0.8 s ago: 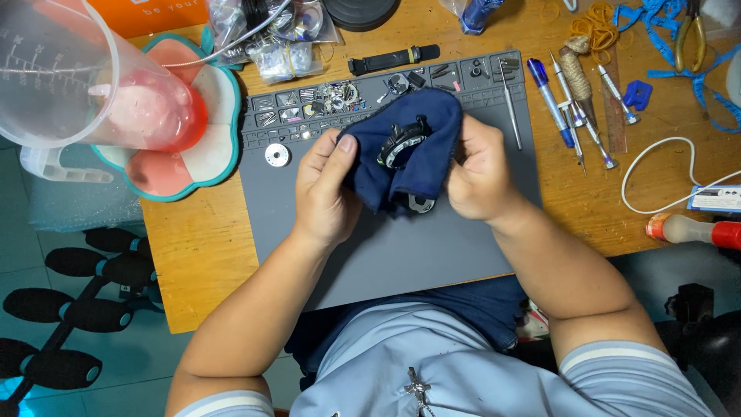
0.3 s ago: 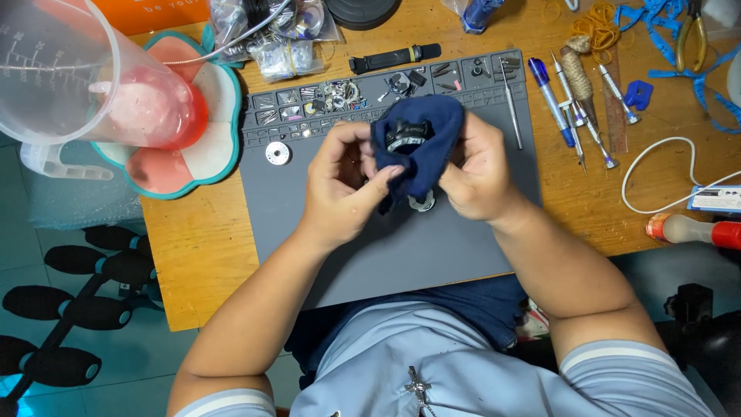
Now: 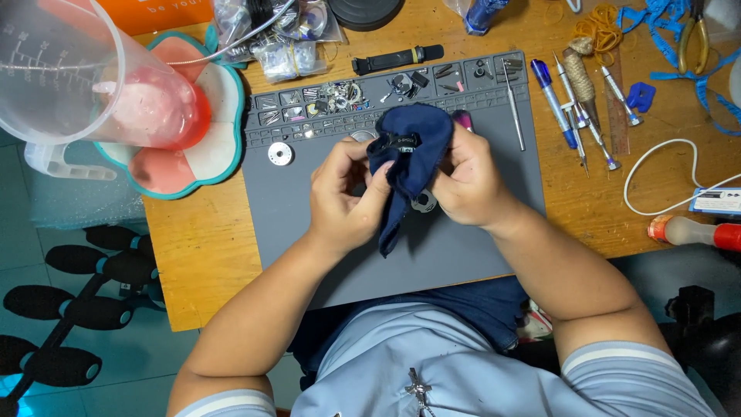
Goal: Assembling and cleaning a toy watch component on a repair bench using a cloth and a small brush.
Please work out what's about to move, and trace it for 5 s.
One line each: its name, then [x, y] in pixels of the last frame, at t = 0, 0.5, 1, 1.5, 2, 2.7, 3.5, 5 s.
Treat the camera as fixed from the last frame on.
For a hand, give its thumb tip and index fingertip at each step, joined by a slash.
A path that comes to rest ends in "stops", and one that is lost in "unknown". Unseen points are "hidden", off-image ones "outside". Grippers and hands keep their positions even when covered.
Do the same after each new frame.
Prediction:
navy blue cloth: [412, 162] [424, 162] [426, 165] [431, 166] [406, 164] [417, 165] [417, 164] [405, 169]
black watch case: [403, 144] [410, 149] [416, 154] [431, 149] [402, 151] [406, 150] [407, 139] [397, 146]
left hand: [389, 162]/[380, 153] [403, 176]/[391, 149] [397, 171]/[397, 154] [397, 180]/[409, 142] [392, 165]/[382, 152] [411, 186]/[398, 164] [389, 158]/[389, 166] [382, 157]/[378, 162]
right hand: [400, 159]/[398, 134] [414, 152]/[418, 131] [415, 162]/[421, 141] [408, 168]/[438, 136] [396, 173]/[404, 152] [404, 147]/[412, 138] [430, 131]/[413, 120] [413, 155]/[408, 153]

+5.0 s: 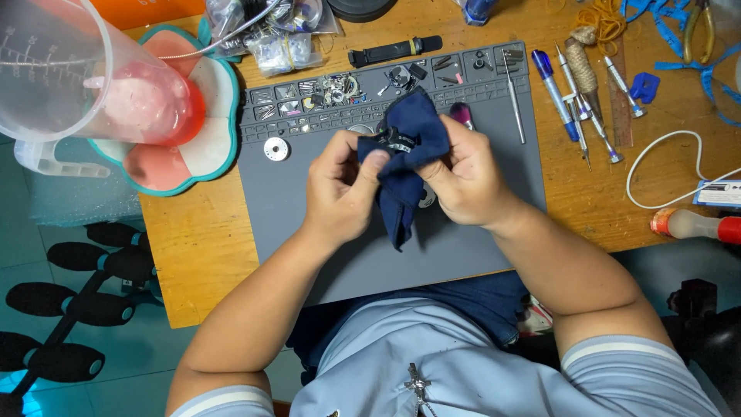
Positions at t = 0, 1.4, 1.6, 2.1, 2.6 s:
navy blue cloth: [403, 164] [400, 165] [417, 150] [405, 166] [403, 164]
black watch case: [395, 141] [396, 149] [413, 129] [404, 151] [399, 152]
left hand: [379, 153]/[376, 158] [387, 150]/[381, 165] [393, 172]/[401, 142] [388, 156]/[383, 170] [390, 157]/[367, 178]
right hand: [411, 151]/[406, 148] [391, 174]/[398, 134] [422, 129]/[423, 118] [407, 164]/[411, 145] [404, 172]/[403, 142]

